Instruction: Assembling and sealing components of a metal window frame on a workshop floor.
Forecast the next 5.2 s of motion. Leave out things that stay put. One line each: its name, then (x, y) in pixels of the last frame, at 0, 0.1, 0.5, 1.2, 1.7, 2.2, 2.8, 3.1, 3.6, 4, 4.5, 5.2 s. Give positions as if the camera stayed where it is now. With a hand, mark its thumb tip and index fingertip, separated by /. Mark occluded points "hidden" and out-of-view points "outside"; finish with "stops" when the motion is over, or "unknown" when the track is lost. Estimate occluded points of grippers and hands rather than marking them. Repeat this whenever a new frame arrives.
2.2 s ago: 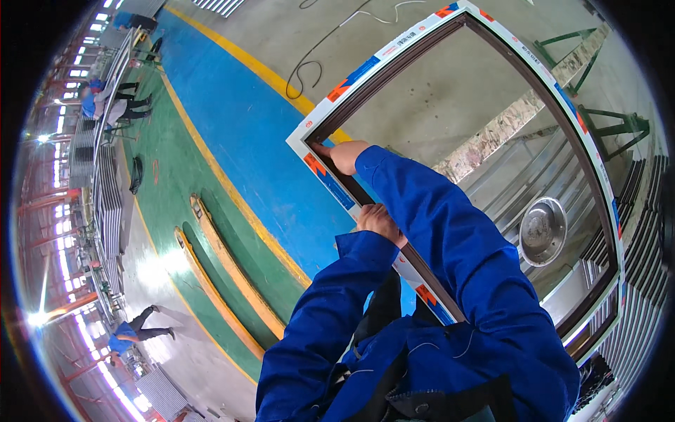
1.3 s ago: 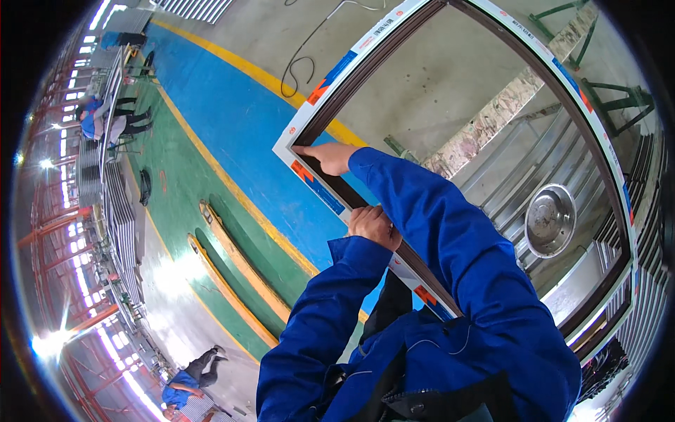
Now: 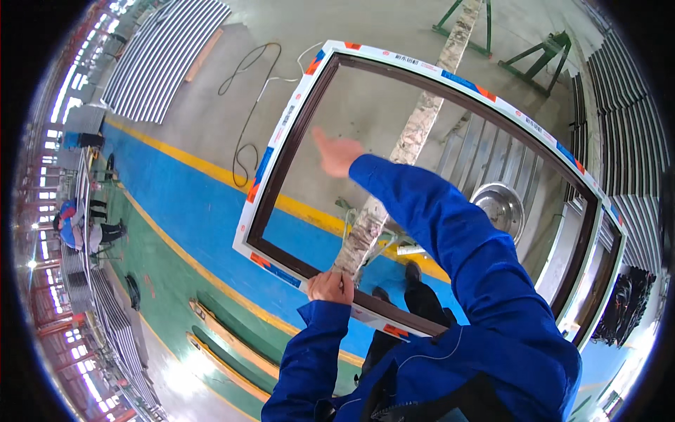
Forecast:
right hand: (327, 161)/(317, 130) (338, 132)/(335, 100) (337, 93)/(335, 66) (336, 84)/(335, 64) (340, 83)/(339, 61) (340, 88)/(342, 65) (329, 88)/(336, 65) (334, 93)/(336, 71) (327, 91)/(335, 78) (321, 93)/(328, 74) (317, 70)/(321, 59) (317, 68)/(318, 64)

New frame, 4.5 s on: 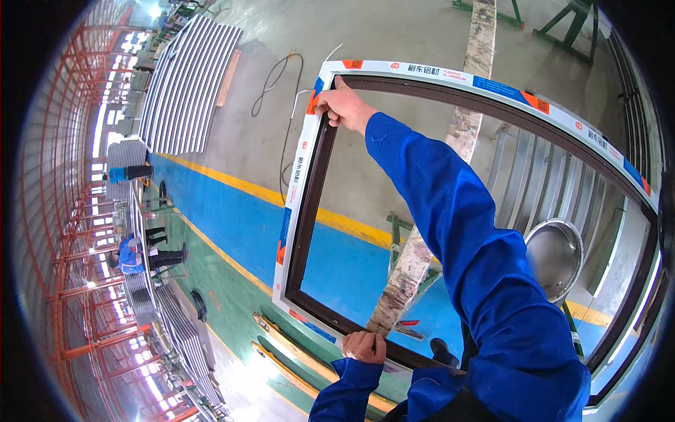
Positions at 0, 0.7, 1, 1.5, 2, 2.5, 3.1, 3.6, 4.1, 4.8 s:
left hand: (378, 335)/(375, 342) (377, 336)/(375, 344) (378, 336)/(375, 343) (379, 336)/(374, 343) (378, 334)/(375, 342) (380, 328)/(374, 338) (379, 322)/(374, 326) (378, 317)/(372, 321) (379, 304)/(372, 301) (421, 329)/(417, 321)
right hand: (321, 102)/(326, 84) (320, 100)/(322, 93) (323, 102)/(325, 91) (333, 117)/(339, 89) (335, 133)/(337, 104) (351, 172)/(353, 167) (534, 248)/(533, 238) (533, 251)/(533, 241) (574, 311)/(576, 288) (566, 405)/(573, 386)

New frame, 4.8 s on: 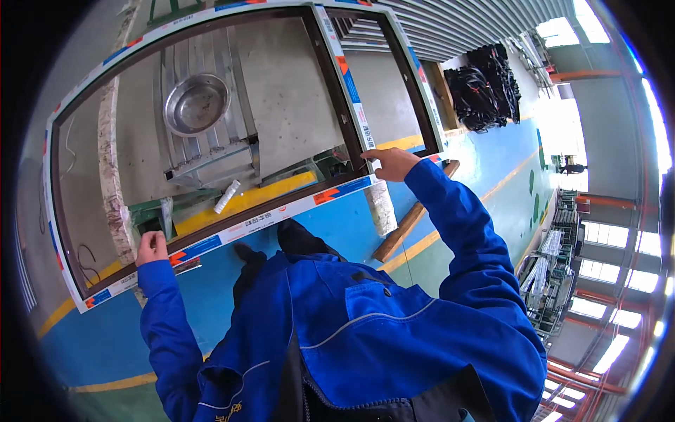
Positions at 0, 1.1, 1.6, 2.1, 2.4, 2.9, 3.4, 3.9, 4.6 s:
left hand: (158, 232)/(156, 233) (155, 237)/(156, 242) (157, 235)/(156, 240) (158, 233)/(156, 238) (159, 228)/(160, 234) (178, 227)/(178, 232) (167, 225)/(169, 232) (154, 239)/(153, 243) (156, 234)/(154, 239)
right hand: (380, 169)/(362, 154) (380, 181)/(369, 173) (388, 189)/(369, 176) (390, 191)/(370, 170) (388, 181)/(367, 158) (398, 185)/(372, 156) (387, 180)/(369, 158) (367, 182)/(348, 171) (385, 185)/(364, 168)

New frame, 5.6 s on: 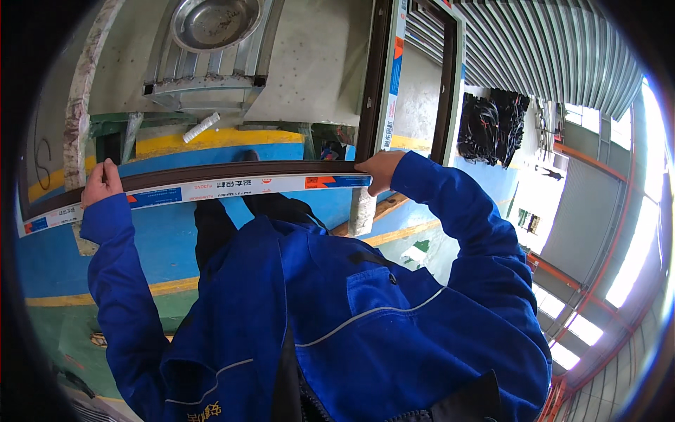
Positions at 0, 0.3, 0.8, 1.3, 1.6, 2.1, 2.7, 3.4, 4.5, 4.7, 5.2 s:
right hand: (373, 190)/(363, 168) (375, 185)/(365, 164) (378, 187)/(372, 173) (386, 156)/(377, 135) (389, 155)/(382, 136) (319, 91)/(307, 67) (213, 37)/(216, 34) (335, 3)/outside outside outside outside

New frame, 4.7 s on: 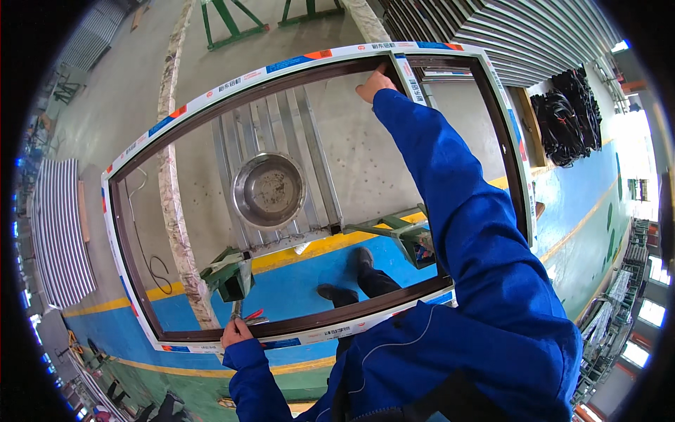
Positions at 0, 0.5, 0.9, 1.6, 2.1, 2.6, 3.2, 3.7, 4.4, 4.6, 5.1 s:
right hand: (361, 87)/(390, 63) (361, 84)/(391, 59) (357, 81)/(391, 57) (357, 83)/(391, 59) (350, 82)/(386, 58) (358, 82)/(391, 59) (344, 95)/(376, 70) (358, 87)/(391, 74) (277, 194)/(278, 183) (278, 197)/(279, 187) (274, 205)/(272, 190)

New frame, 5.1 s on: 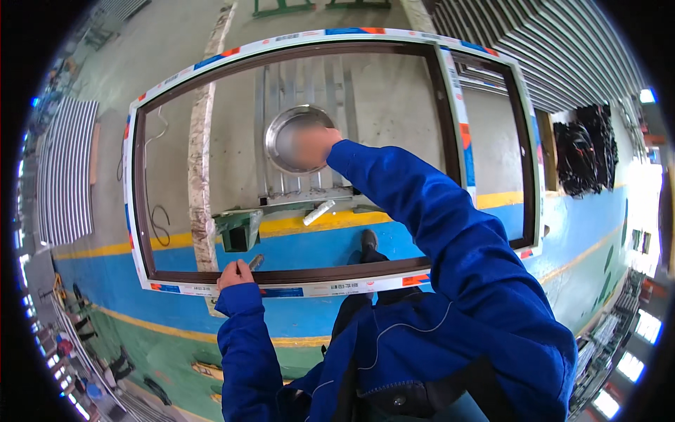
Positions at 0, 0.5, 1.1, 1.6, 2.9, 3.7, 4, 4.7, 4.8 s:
left hand: (240, 260)/(241, 270) (235, 238)/(233, 243) (255, 232)/(249, 229) (362, 237)/(347, 242) (346, 247)/(339, 254) stops
right hand: (304, 155)/(304, 142) (458, 199)/(459, 166) (528, 247)/(531, 221) (485, 259)/(476, 226) (498, 264)/(495, 235) (476, 281)/(460, 260) (475, 277)/(457, 260) (468, 278)/(454, 262) (466, 278)/(454, 262)

